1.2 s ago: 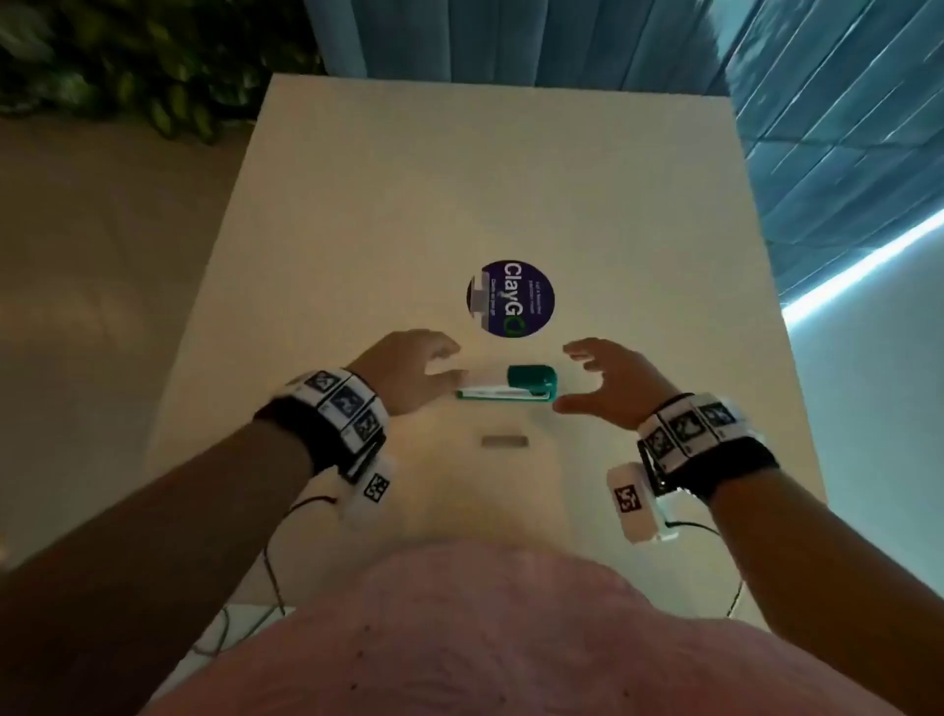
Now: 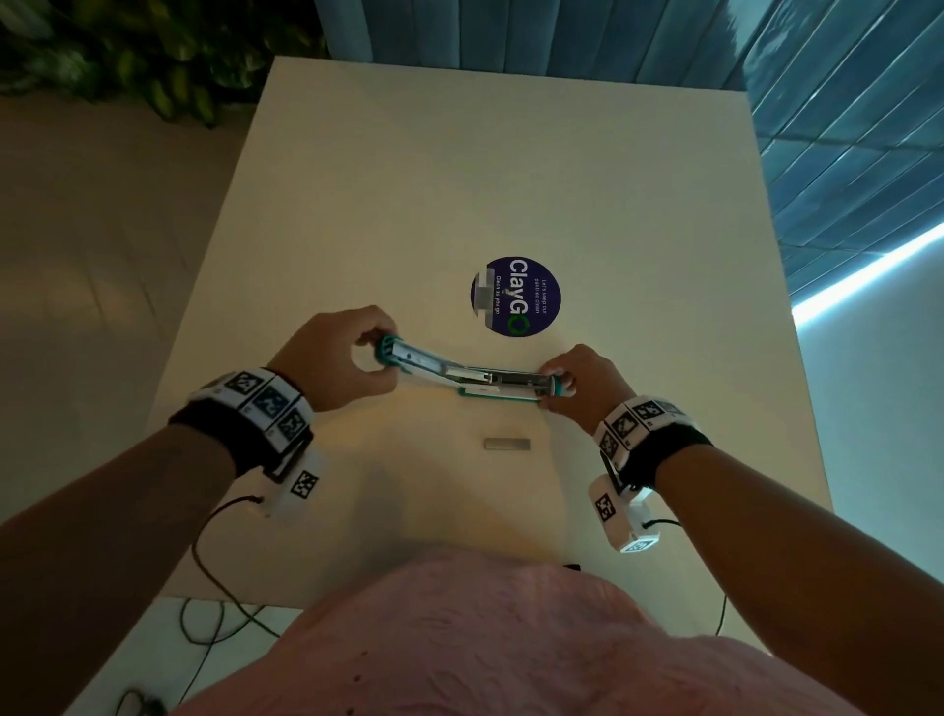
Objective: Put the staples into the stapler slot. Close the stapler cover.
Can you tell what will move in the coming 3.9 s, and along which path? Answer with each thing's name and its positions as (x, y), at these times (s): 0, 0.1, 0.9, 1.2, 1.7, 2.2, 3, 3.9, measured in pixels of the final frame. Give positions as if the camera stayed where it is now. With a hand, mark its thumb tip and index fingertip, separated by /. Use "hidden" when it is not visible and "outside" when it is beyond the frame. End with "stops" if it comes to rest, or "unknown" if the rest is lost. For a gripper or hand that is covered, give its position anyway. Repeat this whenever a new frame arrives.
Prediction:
strip of metal staples: (506, 443) (506, 443) (506, 443) (507, 449) (532, 379) (533, 380) (526, 383) (521, 381)
left hand: (394, 376)/(397, 347) (380, 382)/(387, 356) (378, 388)/(382, 362) (379, 389)/(383, 362) (378, 388)/(383, 363) (379, 388)/(384, 363) (379, 388)/(384, 363) (391, 373)/(395, 341)
right hand: (540, 405)/(540, 379) (541, 404)/(541, 378) (506, 470)/(498, 432) (507, 449)/(504, 442) (530, 382)/(521, 368) (529, 384)/(523, 372) (520, 384)/(510, 372) (545, 410)/(546, 376)

